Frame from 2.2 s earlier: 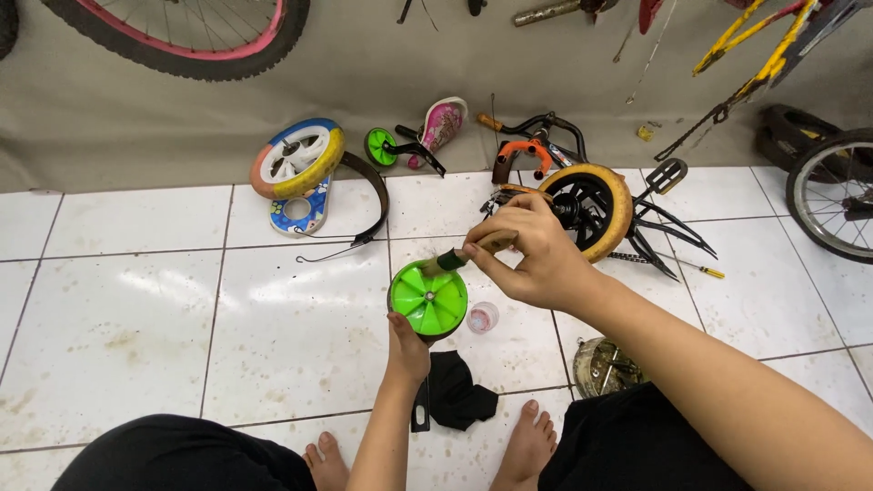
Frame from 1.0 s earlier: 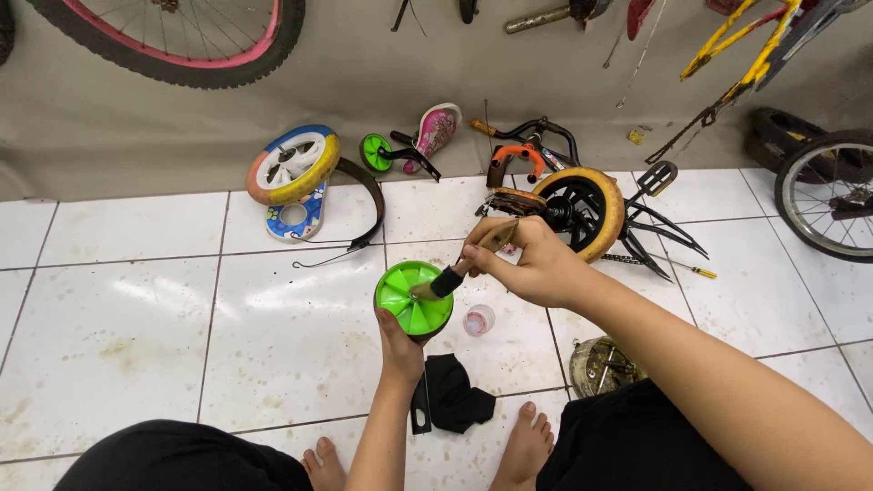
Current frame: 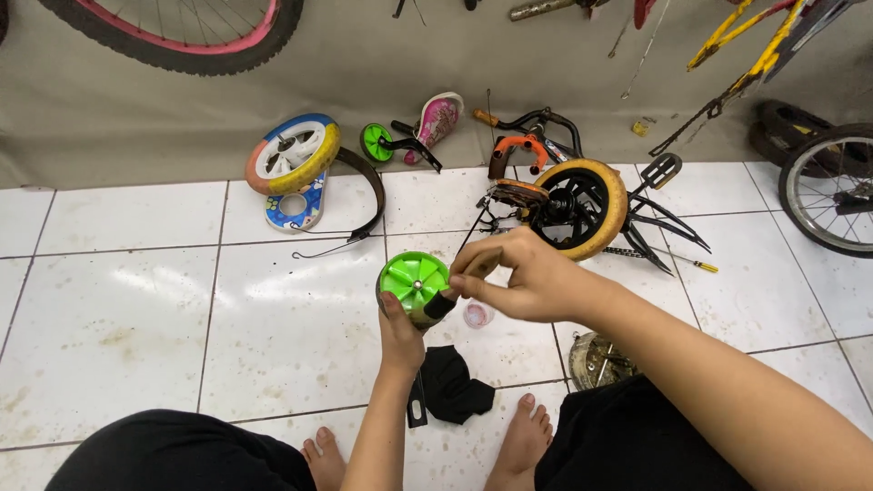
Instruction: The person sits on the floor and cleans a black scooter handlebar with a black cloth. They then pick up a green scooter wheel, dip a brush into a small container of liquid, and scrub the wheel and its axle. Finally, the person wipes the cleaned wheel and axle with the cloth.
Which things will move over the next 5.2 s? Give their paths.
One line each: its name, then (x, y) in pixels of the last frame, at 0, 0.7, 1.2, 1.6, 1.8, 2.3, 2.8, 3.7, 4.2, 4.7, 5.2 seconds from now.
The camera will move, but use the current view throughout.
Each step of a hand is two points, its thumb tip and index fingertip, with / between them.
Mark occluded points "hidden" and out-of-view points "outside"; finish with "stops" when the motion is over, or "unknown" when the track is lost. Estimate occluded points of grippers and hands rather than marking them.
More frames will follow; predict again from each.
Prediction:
green training wheel with black bracket: (415, 288) (421, 290) (430, 290) (432, 283) (429, 280) (426, 282) (420, 285) (436, 286) (425, 283) stops
wooden-handled brush: (456, 288) (478, 261) (488, 230) (472, 247) (469, 237) (458, 249) (463, 253) (481, 239) (480, 246) (467, 254) (452, 277)
left hand: (377, 290)/(407, 268) (385, 300)/(416, 266) (463, 316)/(436, 281) (475, 310)/(440, 271) (470, 308)/(436, 273) (471, 312)/(431, 267) (463, 306)/(431, 268) (478, 307)/(444, 274) (474, 312)/(443, 278) (469, 311)/(437, 280) (466, 313)/(444, 280)
right hand: (455, 278)/(449, 286) (481, 238)/(486, 264) (492, 209)/(493, 239) (477, 228)/(470, 238) (480, 218)/(472, 228) (466, 238)/(465, 241) (473, 246)/(457, 245) (486, 230)/(482, 235) (486, 232)/(478, 242) (472, 241)/(463, 254) (452, 264)/(449, 280)

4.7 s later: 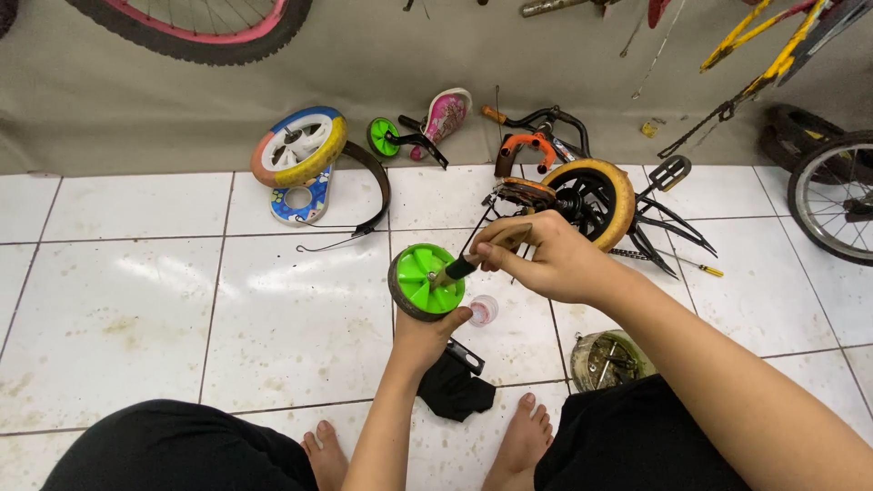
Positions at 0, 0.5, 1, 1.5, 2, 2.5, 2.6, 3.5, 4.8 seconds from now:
green training wheel with black bracket: (427, 282) (428, 282) (449, 290) (440, 286) (444, 293) (445, 284) (446, 282) (443, 278) (416, 171)
wooden-handled brush: (476, 258) (460, 281) (470, 266) (466, 269) (464, 259) (485, 226) (483, 231) (483, 237) (504, 168)
left hand: (475, 314)/(443, 281) (471, 316)/(450, 282) (486, 329)/(457, 276) (474, 315)/(443, 271) (493, 319)/(454, 266) (473, 314)/(452, 286) (475, 310)/(455, 286) (464, 297)/(455, 296) (453, 189)/(424, 186)
right hand: (481, 245)/(472, 257) (461, 268)/(458, 284) (473, 254)/(467, 264) (471, 262)/(464, 268) (466, 248)/(460, 262) (484, 212)/(481, 225) (484, 205)/(477, 232) (486, 220)/(486, 244) (523, 165)/(504, 162)

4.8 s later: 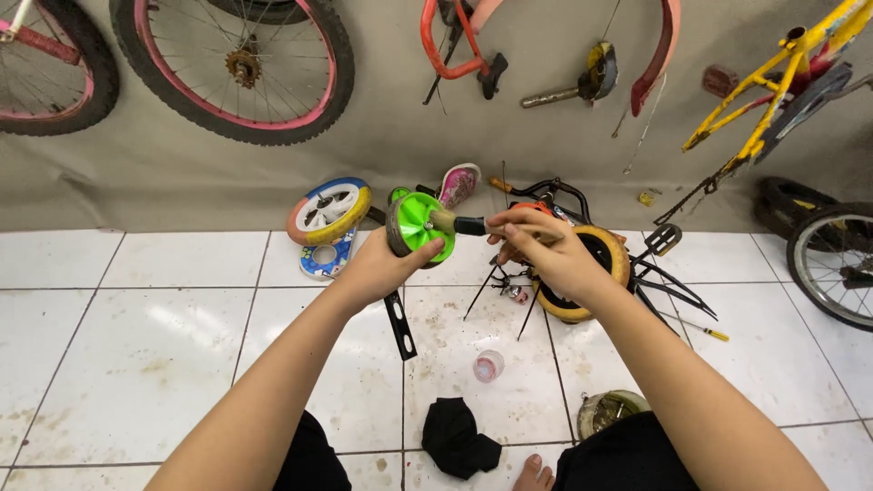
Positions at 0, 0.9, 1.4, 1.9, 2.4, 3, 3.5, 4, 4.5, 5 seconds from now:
green training wheel with black bracket: (419, 229) (424, 264) (446, 284) (450, 279) (405, 310) (398, 323) (398, 327) (409, 319) (422, 322) (425, 334)
wooden-handled brush: (491, 228) (490, 243) (485, 229) (497, 239) (486, 290) (484, 352) (482, 365) (481, 339) (453, 292) (443, 295)
left hand: (448, 244)/(426, 242) (414, 291)/(417, 253) (433, 307)/(430, 271) (423, 299)/(423, 303) (367, 329)/(369, 310) (360, 334)/(365, 319) (358, 336)/(364, 324) (371, 325)/(373, 319) (394, 326)/(396, 311) (397, 337)/(391, 327)
right hand: (506, 225)/(492, 223) (497, 237)/(487, 240) (455, 284)/(476, 273) (469, 270)/(478, 250) (485, 292)/(480, 292) (488, 352)/(482, 352) (483, 370)/(479, 369) (480, 337)/(482, 341) (453, 289)/(452, 298) (438, 293)/(441, 297)

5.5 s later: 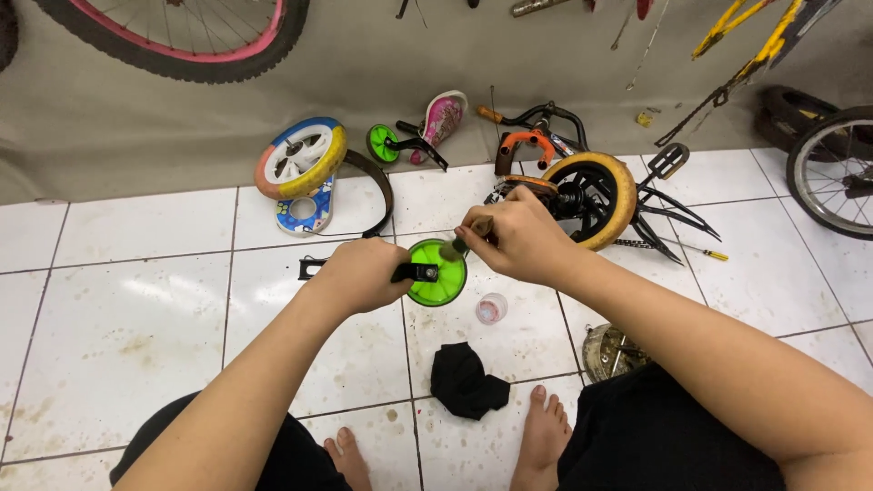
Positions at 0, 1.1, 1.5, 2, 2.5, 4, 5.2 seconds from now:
green training wheel with black bracket: (432, 273) (427, 250) (431, 250) (428, 254) (434, 257) (435, 230) (438, 214)
wooden-handled brush: (467, 240) (466, 226) (467, 217) (457, 242) (473, 221) (483, 202) (494, 187)
left hand: (403, 284)/(403, 267) (409, 266)/(402, 251) (412, 264)/(406, 253) (411, 265)/(404, 253) (416, 269)/(408, 257) (419, 250)/(408, 244) (423, 244)/(413, 230)
right hand: (464, 230)/(469, 234) (465, 216)/(469, 220) (463, 212)/(466, 214) (454, 237)/(457, 242) (469, 219)/(474, 223) (479, 198)/(488, 207) (494, 177)/(496, 190)

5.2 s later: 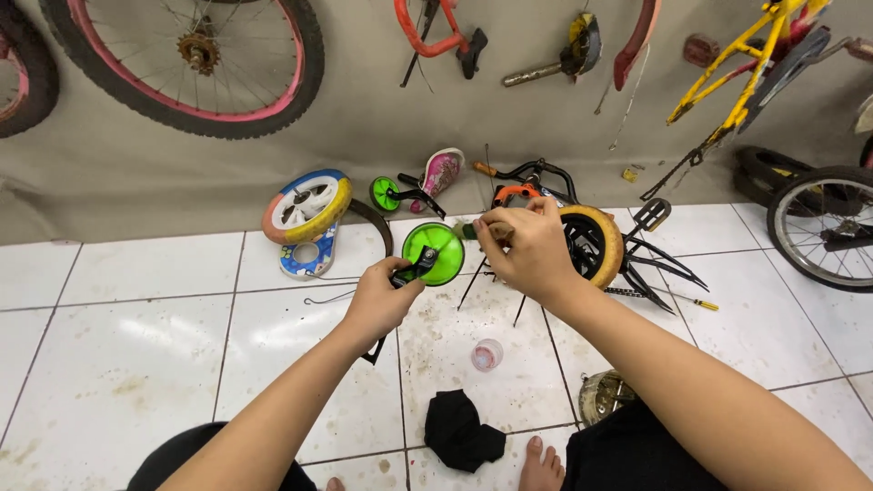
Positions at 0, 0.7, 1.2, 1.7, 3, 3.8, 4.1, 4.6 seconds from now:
wooden-handled brush: (482, 230) (478, 225) (473, 251) (465, 243) (455, 257) (465, 246) (469, 237) (469, 240)
right hand: (482, 222)/(484, 234) (474, 220)/(479, 229) (472, 236)/(475, 244) (462, 234)/(468, 239) (455, 251)/(463, 254) (460, 240)/(466, 241) (464, 232)/(466, 234) (472, 238)/(474, 236)

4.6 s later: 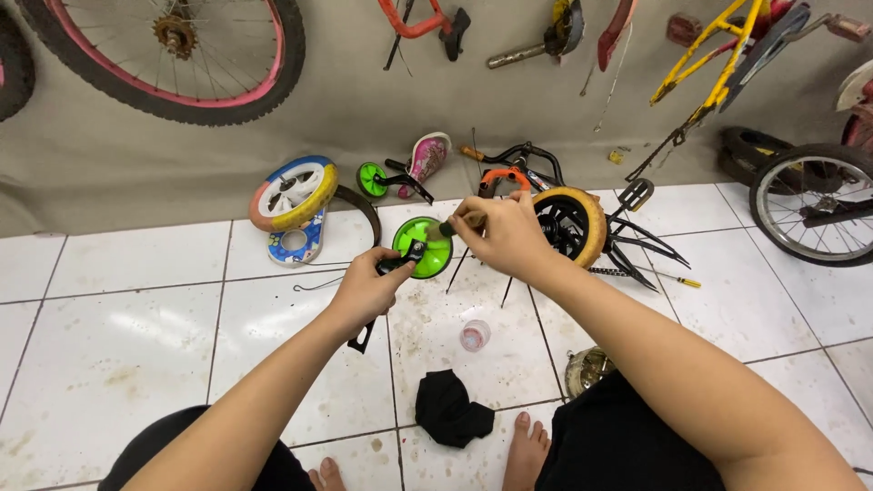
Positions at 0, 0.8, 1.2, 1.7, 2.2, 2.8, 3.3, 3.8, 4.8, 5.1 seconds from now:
green training wheel with black bracket: (421, 248) (418, 219) (412, 201) (417, 206) (432, 219) (436, 241) (440, 241) (432, 245) (436, 234) (442, 234)
wooden-handled brush: (456, 225) (451, 217) (440, 227) (433, 233) (448, 229) (454, 229) (451, 230) (447, 241) (458, 228) (449, 230)
left hand: (408, 263)/(397, 260) (370, 228)/(390, 249) (364, 218)/(391, 242) (365, 223)/(394, 248) (410, 240)/(391, 237) (411, 267)/(396, 239) (413, 270)/(395, 234) (406, 272)/(393, 236) (412, 259)/(382, 223) (411, 264)/(387, 225)
right hand: (458, 223)/(460, 221) (460, 210)/(447, 219) (439, 231)/(436, 231) (430, 236)/(430, 237) (445, 213)/(444, 238) (455, 214)/(459, 226) (458, 202)/(450, 229) (446, 227)/(450, 237) (462, 207)/(460, 227) (456, 207)/(450, 229)

